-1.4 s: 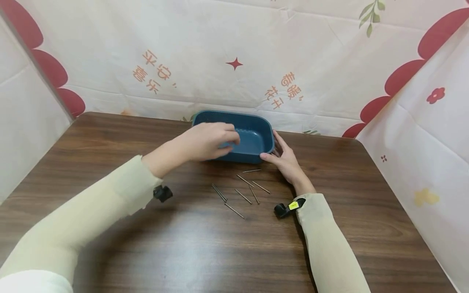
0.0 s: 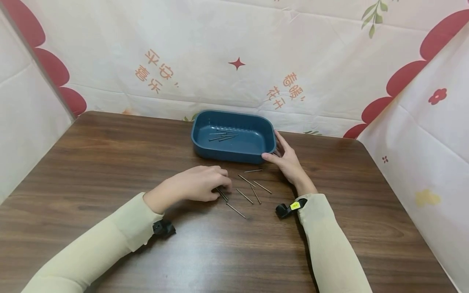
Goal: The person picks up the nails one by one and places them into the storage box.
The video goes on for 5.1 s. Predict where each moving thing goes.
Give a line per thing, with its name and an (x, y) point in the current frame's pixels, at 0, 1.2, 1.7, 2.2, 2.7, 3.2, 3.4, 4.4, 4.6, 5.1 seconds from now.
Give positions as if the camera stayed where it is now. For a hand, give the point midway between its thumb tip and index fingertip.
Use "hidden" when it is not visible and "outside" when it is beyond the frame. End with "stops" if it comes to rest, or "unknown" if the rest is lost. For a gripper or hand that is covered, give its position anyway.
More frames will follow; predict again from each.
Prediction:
steel nail: (221, 195) (223, 193) (223, 193) (224, 187) (229, 162) (238, 142) (236, 137) (226, 141) stops
left hand: (230, 193) (228, 194) (227, 194) (227, 186) (236, 162) (246, 142) (245, 138) (234, 141) stops

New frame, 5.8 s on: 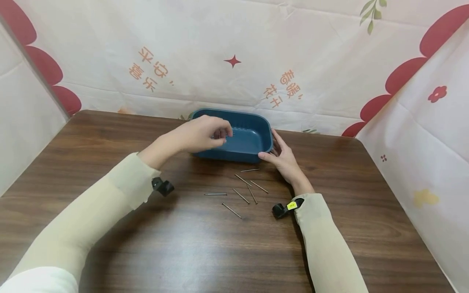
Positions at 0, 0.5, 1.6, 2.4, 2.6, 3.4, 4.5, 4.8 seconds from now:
steel nail: (215, 194) (215, 194) (215, 194) (219, 195) (221, 194) (224, 195) (244, 163) (252, 147)
left hand: (234, 139) (224, 173) (224, 188) (226, 194) (226, 193) (227, 194) (250, 161) (259, 148)

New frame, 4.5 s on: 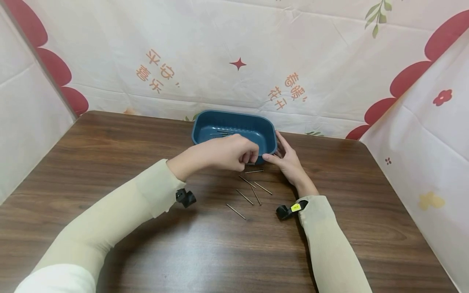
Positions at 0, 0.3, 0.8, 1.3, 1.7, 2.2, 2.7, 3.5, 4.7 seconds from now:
steel nail: (249, 164) (257, 148) (256, 135) (251, 133) (248, 138) (247, 141) (245, 142) stops
left hand: (255, 163) (264, 149) (263, 134) (257, 133) (254, 138) (254, 141) (259, 137) (261, 185) (245, 212)

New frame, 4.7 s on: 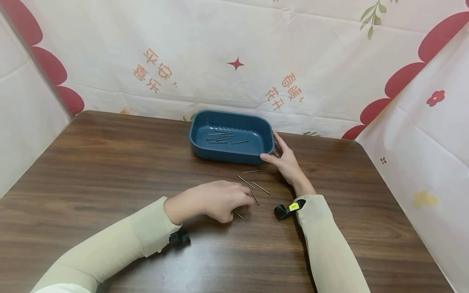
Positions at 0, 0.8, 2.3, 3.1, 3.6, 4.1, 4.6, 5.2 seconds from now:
steel nail: (238, 215) (241, 213) (241, 214) (241, 212) (243, 207) (243, 181) (246, 155) (250, 135)
left hand: (243, 212) (243, 212) (243, 214) (245, 211) (247, 207) (249, 178) (252, 154) (258, 136)

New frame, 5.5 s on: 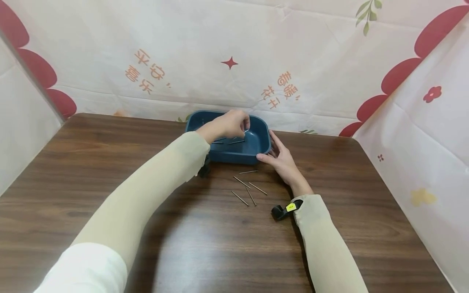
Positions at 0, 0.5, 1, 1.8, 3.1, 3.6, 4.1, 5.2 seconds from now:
left hand: (252, 132) (254, 133) (251, 137) (252, 133) (262, 161) (260, 172) (253, 182) (243, 184)

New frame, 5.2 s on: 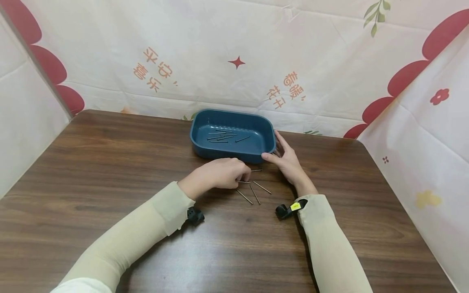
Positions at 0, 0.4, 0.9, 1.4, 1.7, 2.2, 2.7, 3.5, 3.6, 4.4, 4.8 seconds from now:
steel nail: (245, 182) (243, 181) (242, 184) (243, 184) (244, 182) (246, 181) (246, 178) (246, 175) (246, 173) (243, 165) (243, 156)
left hand: (248, 183) (247, 183) (246, 185) (245, 185) (247, 182) (252, 182) (253, 179) (254, 176) (254, 175) (251, 165) (252, 158)

